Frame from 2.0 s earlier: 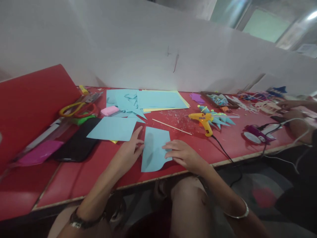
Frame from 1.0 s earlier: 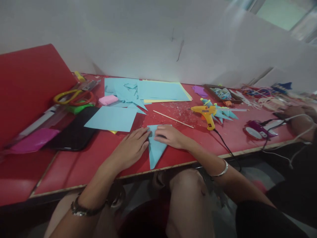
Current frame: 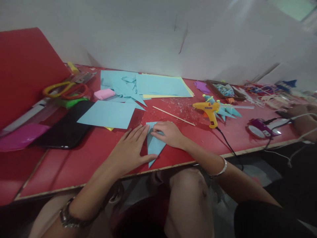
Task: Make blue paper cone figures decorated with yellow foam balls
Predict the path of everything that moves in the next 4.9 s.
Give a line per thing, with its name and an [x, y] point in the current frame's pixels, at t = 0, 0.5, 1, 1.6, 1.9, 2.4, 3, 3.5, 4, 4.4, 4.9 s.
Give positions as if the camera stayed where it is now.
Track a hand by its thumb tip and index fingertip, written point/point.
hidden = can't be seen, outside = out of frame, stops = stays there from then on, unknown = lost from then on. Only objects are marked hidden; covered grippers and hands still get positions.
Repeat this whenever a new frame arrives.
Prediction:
light blue folding paper sheet: [155, 145] [155, 144] [154, 144] [153, 143] [153, 143] [153, 143] [152, 142] [157, 137] [157, 137] [157, 137] [162, 131]
left hand: [156, 155]/[149, 128] [154, 157]/[148, 129] [152, 159]/[149, 131] [152, 176]/[160, 151] [144, 176]/[157, 156] [141, 170]/[150, 165] [148, 157]/[150, 138] [146, 165]/[151, 138] [147, 166]/[152, 138] [148, 166]/[152, 138] [158, 167]/[168, 144]
right hand: [150, 134]/[156, 136] [150, 133]/[156, 135] [150, 132]/[156, 134] [150, 132]/[156, 134] [149, 132]/[156, 134] [149, 131]/[155, 133] [149, 131]/[154, 133] [159, 163]/[150, 154] [174, 145]/[164, 141] [180, 135]/[174, 127] [170, 153]/[165, 138]

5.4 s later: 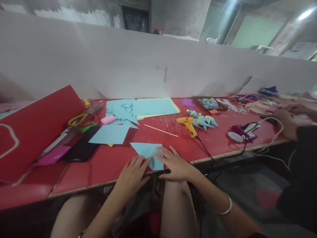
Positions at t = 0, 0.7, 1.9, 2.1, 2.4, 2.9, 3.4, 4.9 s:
light blue folding paper sheet: [150, 153] [148, 162] [146, 156] [145, 157] [146, 156] [144, 157] [143, 157] hidden
left hand: [145, 173]/[151, 159] [135, 174]/[144, 167] [136, 162]/[128, 170] [135, 163]/[128, 168] [129, 165]/[142, 158] [112, 175]/[134, 170] [123, 179]/[133, 169] [136, 165]/[131, 172]
right hand: [159, 176]/[153, 155] [156, 173]/[149, 164] [148, 161]/[152, 161] [148, 161]/[153, 160] [147, 160]/[152, 159] [148, 158]/[152, 150] [142, 177]/[138, 165] [141, 162]/[139, 166]

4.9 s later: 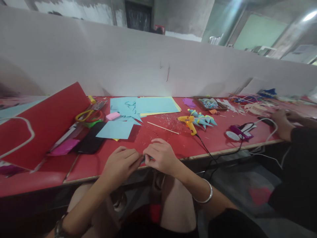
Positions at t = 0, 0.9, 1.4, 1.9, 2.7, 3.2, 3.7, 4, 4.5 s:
light blue folding paper sheet: hidden [151, 164] [150, 156] [149, 160] [143, 132] [139, 130] [141, 128] [140, 132] [141, 143]
left hand: [143, 157]/[138, 163] [141, 149]/[137, 157] [126, 145]/[130, 146] [140, 149]/[135, 157] [143, 149]/[143, 146] [134, 128]/[133, 139] [133, 123]/[129, 134] [130, 127]/[129, 118] [136, 130]/[136, 136]
right hand: [146, 154]/[145, 158] [143, 153]/[144, 155] [153, 145]/[154, 150] [147, 149]/[146, 151] [144, 136]/[146, 129] [142, 131]/[144, 123] [148, 121]/[145, 124] [147, 125]/[146, 127] [145, 130]/[147, 136]

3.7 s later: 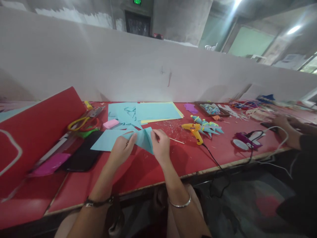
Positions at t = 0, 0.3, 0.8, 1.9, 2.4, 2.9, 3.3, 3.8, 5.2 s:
light blue folding paper sheet: [144, 139] [143, 144] [144, 158] [138, 155] [139, 145] [144, 150] [137, 147] [127, 147] [122, 139]
light blue paper strip: hidden hidden hidden hidden hidden hidden hidden [148, 155] [147, 141]
left hand: [135, 134]/[130, 146] [131, 138]/[130, 127] [138, 142]/[137, 148] [130, 140]/[128, 150] [119, 139]/[119, 131] [128, 145]/[128, 135] [148, 157]/[143, 143] [130, 143]/[132, 141] [135, 144]/[133, 161]
right hand: [152, 131]/[148, 135] [151, 136]/[149, 137] [149, 142]/[151, 149] [145, 144]/[151, 154] [155, 138]/[159, 149] [154, 139]/[157, 149] [153, 140]/[156, 151] [151, 140]/[155, 151] [150, 141]/[158, 151]

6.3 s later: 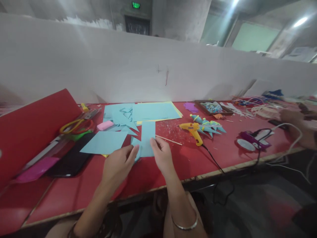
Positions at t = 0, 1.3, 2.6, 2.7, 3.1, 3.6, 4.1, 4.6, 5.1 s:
light blue folding paper sheet: [134, 149] [138, 147] [140, 172] [140, 173] [143, 170] stops
light blue paper strip: [148, 139] hidden [117, 117] stops
left hand: [139, 147]/[133, 161] [139, 152]/[138, 135] [125, 182]/[134, 176] [125, 182]/[135, 175] [132, 182]/[140, 179] [133, 173]/[131, 179] [134, 171]/[129, 179] [132, 170]/[128, 179] [128, 175]/[139, 169]
right hand: [152, 138]/[155, 148] [144, 147]/[142, 151] [153, 170]/[142, 172] [155, 174]/[143, 173] [156, 174]/[151, 178] [151, 165]/[157, 171] [152, 162]/[156, 166] stops

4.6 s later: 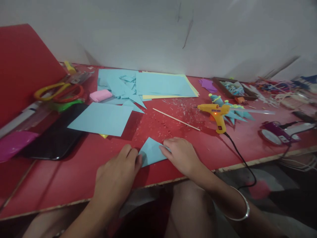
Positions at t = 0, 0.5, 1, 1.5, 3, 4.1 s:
light blue folding paper sheet: [151, 153] [150, 153] [148, 153] [152, 150] [146, 152] [142, 139]
left hand: [137, 156]/[132, 164] [132, 160]/[146, 154] [128, 166]/[143, 152] [126, 166]/[143, 151] [138, 174]/[146, 147] [138, 121]/[140, 126]
right hand: [161, 146]/[166, 151] [161, 145]/[164, 150] [161, 145]/[163, 148] [142, 177]/[130, 171] [153, 163]/[151, 147] [147, 124]/[143, 131]

